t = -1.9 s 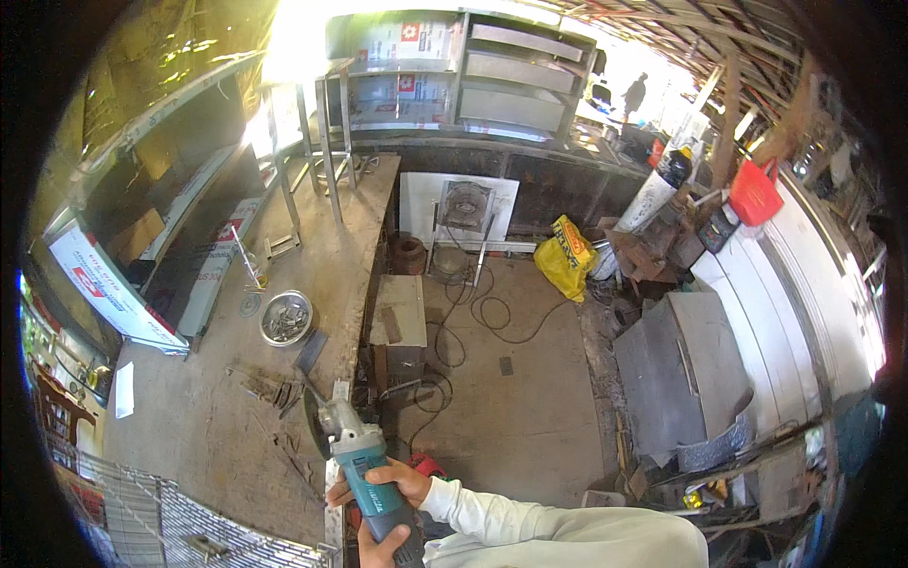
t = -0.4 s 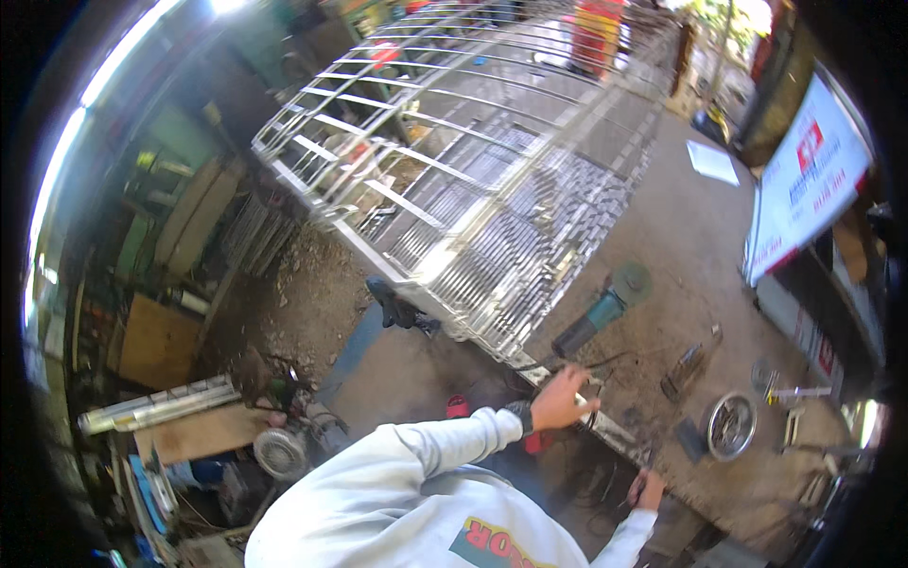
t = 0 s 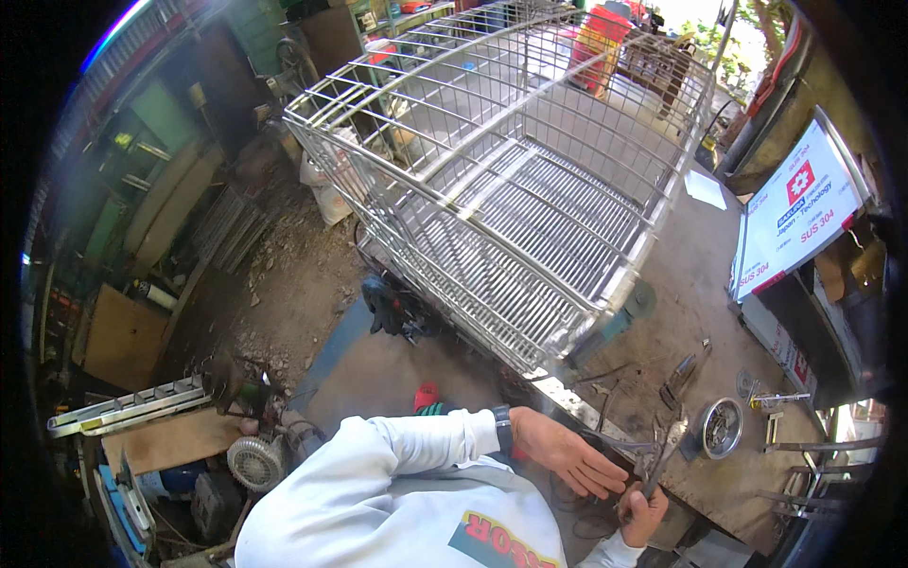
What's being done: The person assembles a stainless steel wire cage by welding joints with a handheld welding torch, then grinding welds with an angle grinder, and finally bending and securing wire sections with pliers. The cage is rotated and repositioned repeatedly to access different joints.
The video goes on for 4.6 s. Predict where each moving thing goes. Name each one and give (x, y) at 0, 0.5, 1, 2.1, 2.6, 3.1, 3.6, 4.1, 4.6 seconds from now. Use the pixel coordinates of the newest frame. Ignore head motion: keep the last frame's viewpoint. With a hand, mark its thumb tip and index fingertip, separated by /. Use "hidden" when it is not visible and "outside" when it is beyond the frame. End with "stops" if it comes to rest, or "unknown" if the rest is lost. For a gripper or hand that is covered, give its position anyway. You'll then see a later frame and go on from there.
dark metal locking pliers: (661, 457) (476, 424) (395, 341) (364, 316) (391, 289) (374, 264) (332, 245) (343, 251) (350, 252)
left hand: (576, 467)/(607, 481) (418, 448)/(470, 443) (393, 342)/(402, 381) (333, 351)/(384, 357) (361, 314)/(366, 285) (352, 254)/(369, 248) (327, 195)/(335, 176) (361, 193)/(372, 188) (356, 191)/(368, 192)
right hand: (631, 492)/(626, 497) (445, 493)/(472, 477) (397, 430)/(413, 432) (363, 385)/(353, 318) (344, 332)/(384, 296) (313, 289)/(366, 253) (289, 278)/(316, 237) (295, 301)/(322, 251) (305, 302)/(325, 258)

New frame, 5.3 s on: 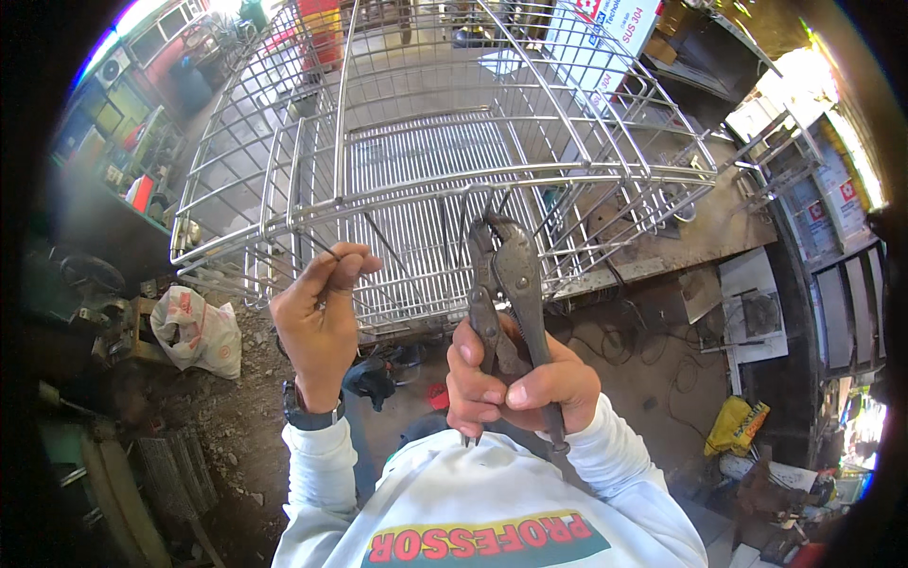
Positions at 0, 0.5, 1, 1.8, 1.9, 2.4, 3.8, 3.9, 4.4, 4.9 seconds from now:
dark metal locking pliers: (506, 295) (603, 296) (604, 196) (583, 257) (579, 256) (562, 277) (462, 363) (440, 363) (561, 352) (578, 394)
left hand: (353, 256)/(360, 249) (356, 258)/(364, 246) (363, 263)/(367, 262) (373, 284)/(386, 285) (373, 286)/(386, 285) (384, 301)/(384, 266) (474, 388)/(481, 351) (468, 363)/(481, 340) (595, 340)/(561, 310) (609, 368)/(572, 342)
right hand: (535, 401)/(472, 351) (636, 425)/(518, 356) (709, 297)/(600, 303) (536, 392)/(545, 379) (525, 392)/(546, 380) (493, 425)/(504, 386) (478, 398)/(476, 368) (482, 388)/(473, 360) (620, 345)/(601, 317) (624, 341)/(609, 330)

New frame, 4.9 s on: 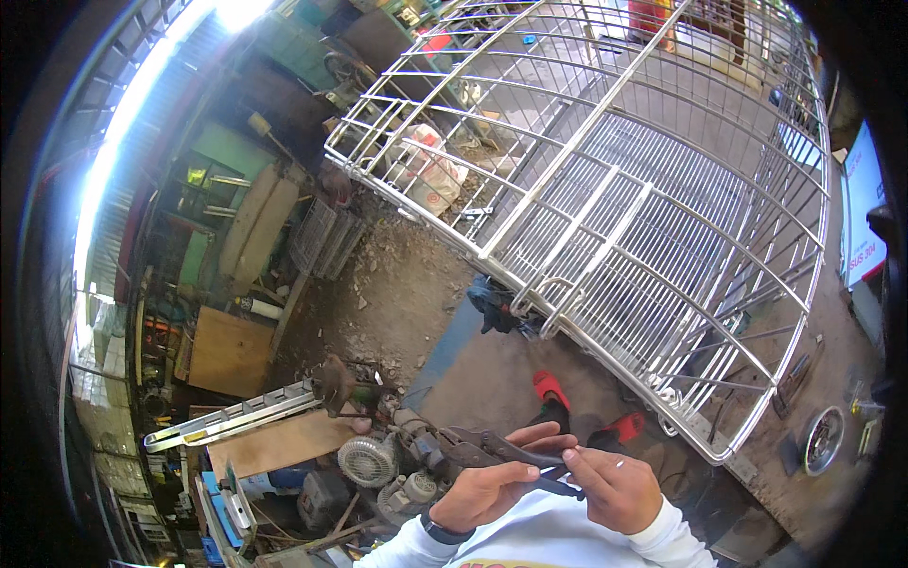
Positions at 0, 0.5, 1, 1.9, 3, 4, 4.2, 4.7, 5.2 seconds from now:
dark metal locking pliers: (499, 454) (525, 435) (536, 392) (537, 305) (526, 273) (508, 270) (491, 268) (454, 282) (499, 265)
left hand: (534, 471)/(557, 428) (563, 464)/(567, 425) (535, 445)/(559, 386) (465, 370)/(576, 363) (457, 322)/(605, 310) (454, 290)/(573, 317) (432, 254)/(579, 264) (421, 234)/(438, 198) (467, 184)/(541, 160)
right hand: (589, 480)/(570, 452) (591, 470)/(580, 449) (526, 461)/(567, 381) (574, 443)/(549, 246) (601, 345)/(511, 186) (591, 346)/(518, 218) (570, 350)/(493, 218) (518, 382)/(450, 274) (616, 405)/(504, 176)

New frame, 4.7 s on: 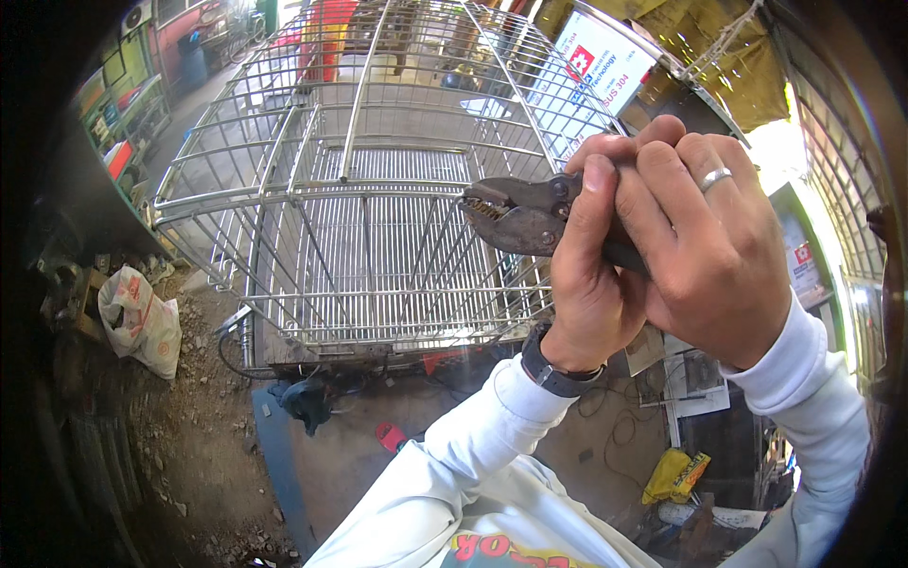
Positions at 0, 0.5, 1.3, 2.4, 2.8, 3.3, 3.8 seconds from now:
dark metal locking pliers: (553, 217) (547, 202) (558, 178) (576, 149) (572, 153) (548, 158) (554, 177)
left hand: (570, 167)/(625, 127) (533, 140)/(593, 118) (601, 139)/(617, 122) (587, 211)/(575, 109) (580, 217)/(553, 94) (574, 217)/(566, 97) (625, 200)/(603, 117)
right hand: (644, 222)/(632, 167) (662, 205)/(618, 121) (651, 144)/(594, 91) (709, 179)/(684, 216) (672, 215)/(682, 177) (685, 228)/(689, 134) (655, 174)/(624, 105)

